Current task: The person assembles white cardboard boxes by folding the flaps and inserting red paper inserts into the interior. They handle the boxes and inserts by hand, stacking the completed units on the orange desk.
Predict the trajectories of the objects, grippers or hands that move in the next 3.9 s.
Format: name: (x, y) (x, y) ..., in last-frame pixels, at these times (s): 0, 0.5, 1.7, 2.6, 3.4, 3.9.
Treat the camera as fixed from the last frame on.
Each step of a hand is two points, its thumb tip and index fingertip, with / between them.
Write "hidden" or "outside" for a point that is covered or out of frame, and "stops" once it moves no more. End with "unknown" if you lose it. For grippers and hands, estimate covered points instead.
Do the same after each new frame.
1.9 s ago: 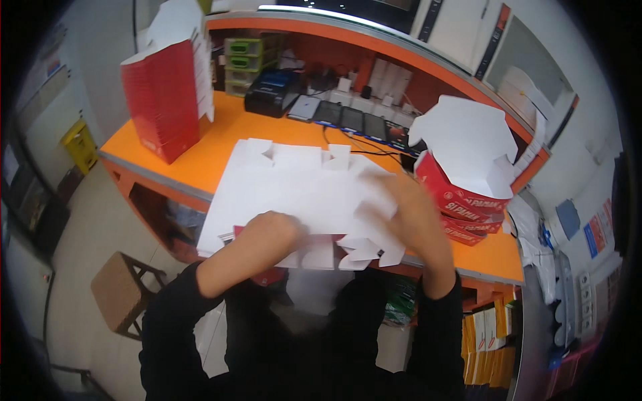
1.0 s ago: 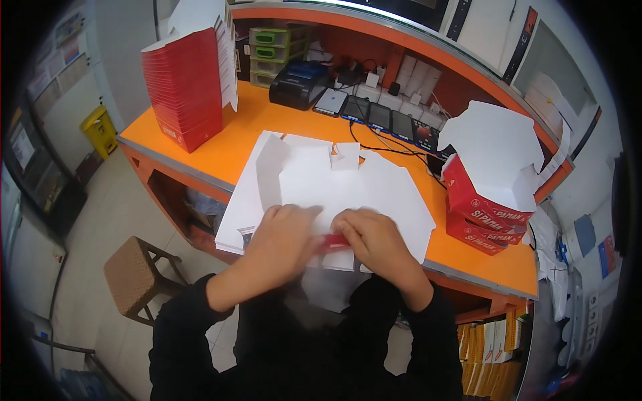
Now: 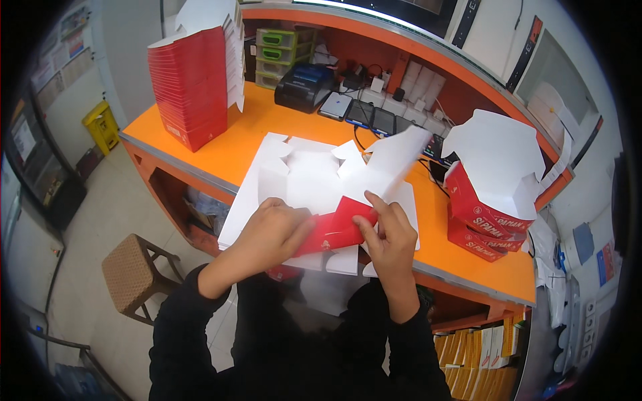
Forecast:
red and white cardboard box: (326, 192) (323, 185) (330, 197) (347, 198) (348, 198) (334, 201)
left hand: (310, 224)/(303, 229) (324, 232)/(320, 225) (302, 243)/(321, 223) (322, 235)/(327, 222) (308, 226)/(319, 223) (305, 247)/(298, 234)
right hand: (356, 221)/(368, 209) (343, 229)/(347, 223) (342, 264)/(352, 264) (355, 232)/(356, 228) (360, 258)/(365, 236) (367, 234)/(357, 220)

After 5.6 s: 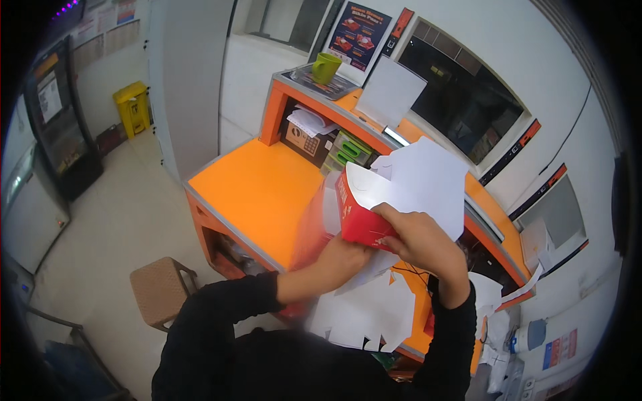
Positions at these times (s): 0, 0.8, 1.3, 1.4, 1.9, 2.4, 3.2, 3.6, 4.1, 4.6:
red and white cardboard box: (381, 198) (368, 189) (370, 186) (371, 186) (368, 190) (363, 195) (366, 208) (375, 208) stops
red and white cardboard box: (483, 296) (483, 296) (483, 296) (483, 296) (483, 296) (483, 296) (483, 296) (483, 296) (480, 309) (397, 298)
left hand: (367, 252)/(374, 241) (366, 252)/(366, 248) (365, 257)/(369, 250) (363, 259)/(370, 249) (360, 259)/(368, 248) (324, 244)/(323, 228) (362, 172)/(356, 169) (317, 114)/(325, 118) (241, 307)/(288, 294) (253, 324)/(293, 312)
right hand: (385, 238)/(377, 215) (373, 221)/(370, 217) (368, 219)/(365, 217) (369, 219)/(366, 217) (370, 223)/(367, 221) (343, 232)/(353, 223) (331, 251)/(336, 238) (414, 290)/(419, 282) (477, 337)/(477, 333) (361, 302)/(369, 293)

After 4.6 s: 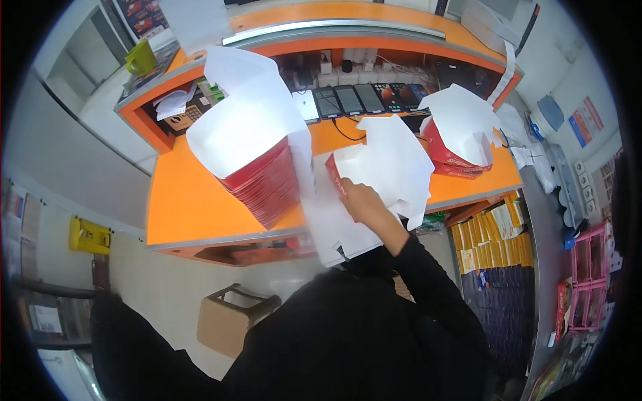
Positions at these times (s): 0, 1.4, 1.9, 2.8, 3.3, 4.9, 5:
red and white cardboard box: (376, 172) (207, 117) (224, 112) (229, 119) (255, 124) (189, 157) (189, 157)
red and white cardboard box: (459, 132) (459, 132) (459, 132) (459, 132) (459, 132) (305, 56) (224, 63)
left hand: (175, 372)/(185, 346) (293, 181)/(282, 156) (283, 171)/(280, 151) (240, 188)/(227, 187) (219, 99)/(214, 109) (286, 176)/(307, 119) (288, 176)/(263, 131)
right hand: (348, 202)/(348, 188) (264, 143)/(242, 130) (274, 132)/(268, 128) (235, 172)/(239, 153) (243, 197)/(240, 176) (365, 171)/(343, 160) (303, 148)/(279, 151)

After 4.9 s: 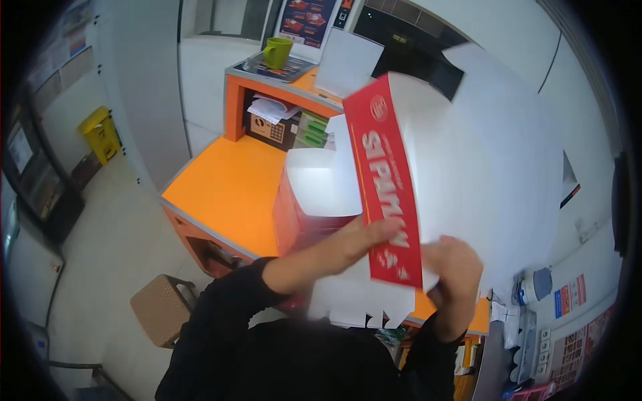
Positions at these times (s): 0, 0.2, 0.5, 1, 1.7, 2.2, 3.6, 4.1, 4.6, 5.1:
red and white cardboard box: (436, 185) (399, 154) (340, 167) (338, 169) (329, 172) (329, 176) (319, 179) (319, 179) hidden hidden
red and white cardboard box: (453, 277) (453, 277) (453, 277) (453, 277) (453, 277) (453, 277) (498, 259) (433, 166) (336, 165) (337, 162)
left hand: (395, 244)/(406, 216) (366, 241)/(367, 201) (344, 247)/(348, 224) (346, 238)/(353, 223) (305, 232)/(296, 213) (319, 133)/(308, 124) (404, 304)/(412, 247) (369, 308)/(395, 233) (348, 244)/(350, 219) (350, 234)/(354, 224)
right hand: (421, 264)/(417, 252) (404, 233)/(396, 227) (361, 213)/(351, 193) (361, 198)/(356, 195) (315, 214)/(333, 205) (305, 232)/(316, 215) (472, 273)/(477, 263) (423, 263)/(419, 251) (356, 203)/(345, 183) (355, 197)/(351, 190)

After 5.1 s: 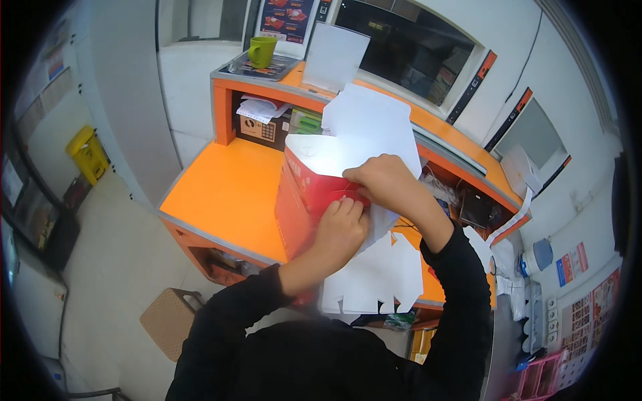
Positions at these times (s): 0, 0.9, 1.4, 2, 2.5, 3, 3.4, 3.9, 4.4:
red and white cardboard box: (341, 155) (333, 164) (329, 171) (329, 175) (329, 175) (329, 175) hidden hidden hidden
red and white cardboard box: (475, 251) (475, 251) (475, 251) (475, 251) (464, 260) (465, 232) (360, 166) (329, 162) (344, 155)
left hand: (359, 225)/(362, 215) (311, 224)/(305, 210) (304, 127)/(294, 124) (301, 126)/(298, 125) (368, 307)/(370, 294) (434, 288)/(445, 267) (371, 251)/(364, 200) (355, 230)/(356, 215) (350, 229)/(358, 212)
right hand: (361, 188)/(356, 182) (320, 204)/(336, 192) (309, 222)/(321, 207) (349, 254)/(349, 240) (441, 270)/(446, 269) (427, 300)/(447, 259) (397, 240)/(383, 219) (351, 196)/(344, 179) (355, 189)/(351, 185)

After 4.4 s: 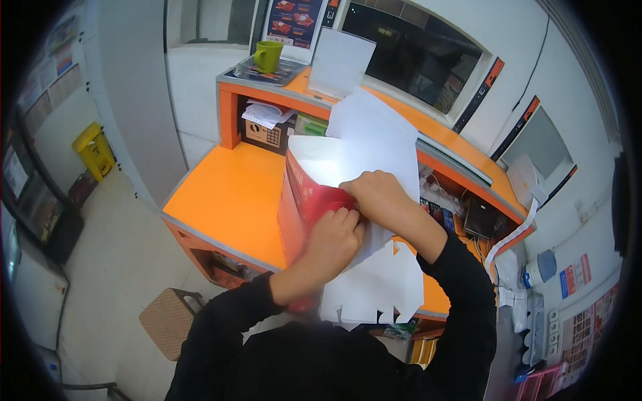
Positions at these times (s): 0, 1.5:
red and white cardboard box: (343, 165) (338, 179)
left hand: (350, 239)/(358, 223) (332, 130)/(315, 134)
right hand: (356, 199)/(352, 194) (309, 235)/(318, 216)

